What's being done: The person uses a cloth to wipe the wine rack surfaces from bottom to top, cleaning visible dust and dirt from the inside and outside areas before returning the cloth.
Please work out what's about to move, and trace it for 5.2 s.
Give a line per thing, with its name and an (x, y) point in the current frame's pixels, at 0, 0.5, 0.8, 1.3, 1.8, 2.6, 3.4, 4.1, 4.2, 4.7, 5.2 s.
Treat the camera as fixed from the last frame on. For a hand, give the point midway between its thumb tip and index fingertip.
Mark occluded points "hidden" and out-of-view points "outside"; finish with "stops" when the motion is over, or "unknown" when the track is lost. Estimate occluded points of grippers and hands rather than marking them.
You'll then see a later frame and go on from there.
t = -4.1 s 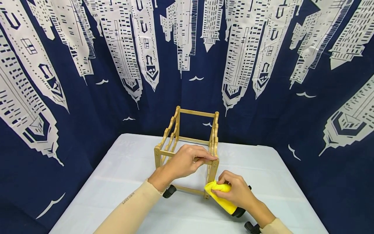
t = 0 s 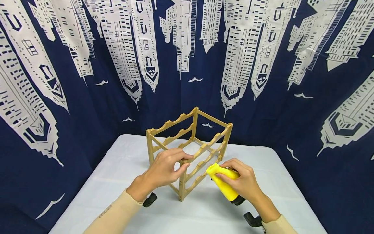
wooden wine rack: (189, 151) (195, 149) (201, 150) (210, 152) stops
yellow cloth with black edge: (225, 183) (212, 188) (204, 191) (193, 190) (183, 190) (186, 194) (199, 193) (219, 194) (222, 194) (237, 195) (228, 197)
left hand: (195, 162) (188, 158) (185, 155) (182, 151) stops
right hand: (223, 173) (208, 179) (201, 182) (191, 179) (180, 177) (182, 184) (197, 183) (217, 183) (220, 183) (237, 186) (225, 182)

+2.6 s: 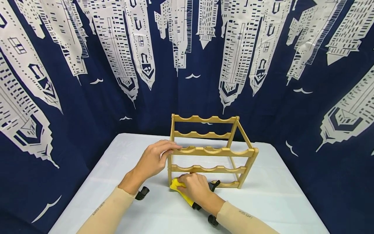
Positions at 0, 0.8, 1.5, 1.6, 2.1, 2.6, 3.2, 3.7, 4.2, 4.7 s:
yellow cloth with black edge: (185, 192) (198, 191) (218, 192) (221, 192) (236, 193) (227, 194) (203, 187) (183, 173) (181, 175) (181, 175)
right hand: (180, 183) (195, 181) (216, 181) (219, 181) (236, 183) (223, 180) (200, 175) (184, 160) (180, 162) (179, 168)

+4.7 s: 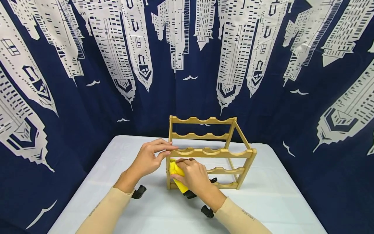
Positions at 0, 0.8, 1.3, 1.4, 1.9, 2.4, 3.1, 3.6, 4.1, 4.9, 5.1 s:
yellow cloth with black edge: (179, 177) (193, 177) (210, 178) (211, 178) (213, 176) (222, 175) (239, 177) (231, 176) (212, 170) (180, 162) (180, 162)
right hand: (177, 170) (192, 170) (209, 171) (210, 171) (212, 169) (222, 168) (240, 169) (230, 167) (212, 161) (178, 151) (179, 152)

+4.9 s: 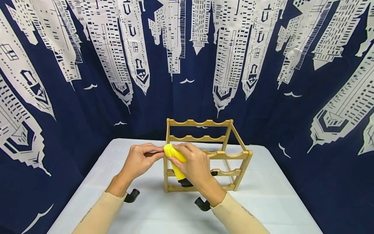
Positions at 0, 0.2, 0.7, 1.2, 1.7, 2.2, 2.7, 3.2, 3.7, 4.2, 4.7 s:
wooden wine rack: (204, 155) (204, 154) (204, 154) (204, 154) (204, 154) (204, 154) (204, 154) (204, 154) (204, 154) (197, 155) (190, 156)
yellow cloth with black edge: (176, 163) (177, 163) (183, 163) (186, 163) (207, 164) (215, 162) (249, 162) (257, 169) (256, 171) (257, 172) (242, 176)
left hand: (169, 153) (169, 153) (170, 152) (170, 153) (170, 152) (170, 152) (169, 153) (190, 152) (206, 156) (194, 155) (183, 155)
right hand: (175, 153) (176, 154) (182, 155) (185, 154) (206, 154) (216, 152) (250, 152) (261, 155) (260, 159) (261, 160) (243, 165)

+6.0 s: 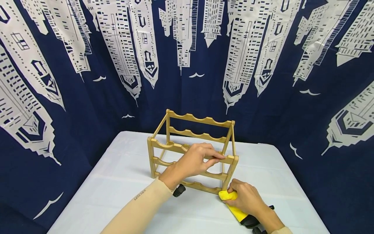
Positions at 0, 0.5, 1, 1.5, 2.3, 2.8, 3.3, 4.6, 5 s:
wooden wine rack: (195, 151) (195, 151) (194, 151) (194, 151) (192, 152) (195, 153) (203, 153) (208, 150) (208, 150)
yellow cloth with black edge: (236, 206) (240, 192) (243, 172) (256, 169) (260, 165) (252, 164) (250, 164) (210, 189) (198, 189)
left hand: (226, 160) (226, 161) (226, 161) (236, 161) (232, 168) (221, 172) (209, 172) (189, 158) (187, 156)
right hand: (231, 198) (238, 184) (244, 161) (259, 157) (268, 152) (263, 152) (258, 153) (207, 181) (195, 182)

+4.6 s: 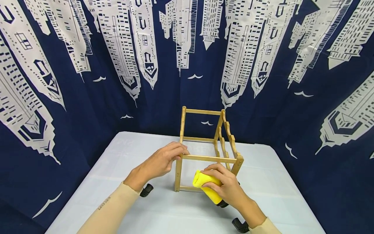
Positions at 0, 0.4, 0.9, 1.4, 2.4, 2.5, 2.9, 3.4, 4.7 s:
yellow cloth with black edge: (209, 187) (196, 187) (191, 186) (191, 188) (205, 189) (206, 189) (202, 189) (190, 190) (193, 158)
right hand: (206, 180) (194, 181) (189, 182) (189, 182) (207, 190) (210, 190) (205, 189) (189, 187) (199, 155)

